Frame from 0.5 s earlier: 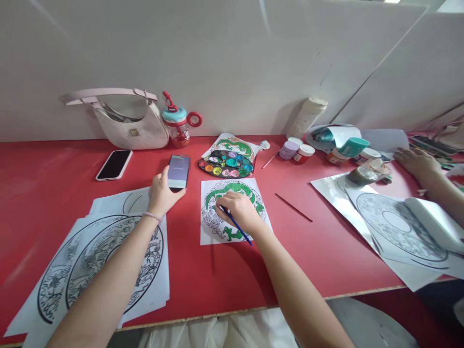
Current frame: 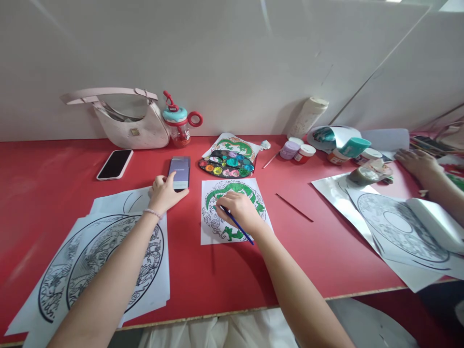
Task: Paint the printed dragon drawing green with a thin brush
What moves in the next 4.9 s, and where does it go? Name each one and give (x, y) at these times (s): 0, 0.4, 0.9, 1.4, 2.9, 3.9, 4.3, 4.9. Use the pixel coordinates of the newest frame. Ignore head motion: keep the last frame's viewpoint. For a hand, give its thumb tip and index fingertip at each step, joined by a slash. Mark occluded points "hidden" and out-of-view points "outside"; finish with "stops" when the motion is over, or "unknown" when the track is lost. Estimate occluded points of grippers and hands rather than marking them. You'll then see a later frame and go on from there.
left hand: (187, 189)/(175, 172) (188, 189)/(176, 174) (174, 173)/(170, 165) (173, 164)/(178, 158) (174, 160)/(171, 149) (178, 185)/(176, 162) (175, 181)/(175, 161) (174, 182)/(174, 161)

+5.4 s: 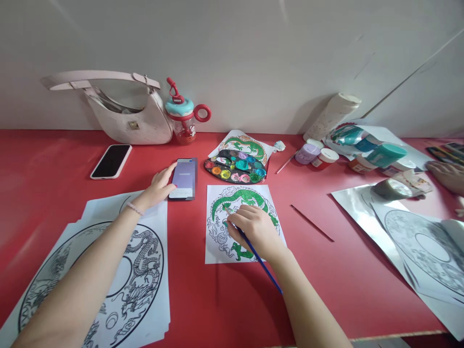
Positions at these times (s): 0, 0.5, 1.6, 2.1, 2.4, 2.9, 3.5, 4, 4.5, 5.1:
left hand: (175, 183)/(177, 163) (187, 164)/(188, 157) (187, 164)/(190, 159) (178, 173)/(185, 173) (178, 166)/(183, 159) (179, 172)/(189, 163) (185, 172)/(190, 159) (177, 170)/(182, 154) (176, 168)/(182, 156) (181, 167)/(191, 163)

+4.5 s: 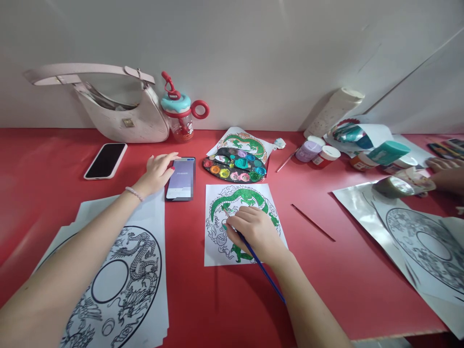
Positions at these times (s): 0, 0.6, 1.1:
left hand: (173, 167)/(180, 154) (178, 167)/(189, 162) (174, 171)/(186, 161)

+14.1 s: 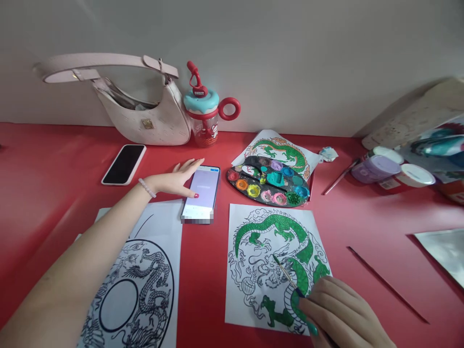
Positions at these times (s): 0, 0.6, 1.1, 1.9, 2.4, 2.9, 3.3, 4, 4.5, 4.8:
blue thin paintbrush: (308, 304) outside outside outside outside outside outside outside outside outside
left hand: (199, 195)/(203, 160) (192, 212)/(194, 187) unknown
right hand: (319, 312)/(303, 309) (320, 313)/(309, 317) (318, 316)/(306, 316) (305, 299)/(311, 310) (306, 296)/(309, 305) (309, 297)/(310, 305) (310, 297)/(309, 304) (311, 298)/(309, 304) stops

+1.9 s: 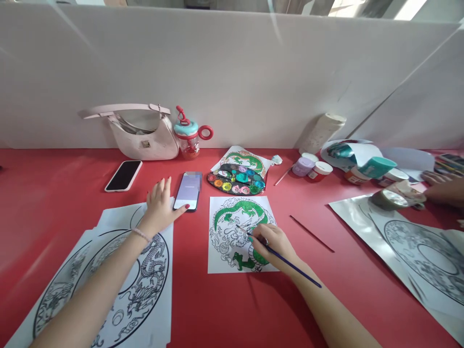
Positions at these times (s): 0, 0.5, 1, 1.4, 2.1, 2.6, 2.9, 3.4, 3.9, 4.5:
left hand: (186, 203)/(169, 178) (189, 210)/(178, 185) stops

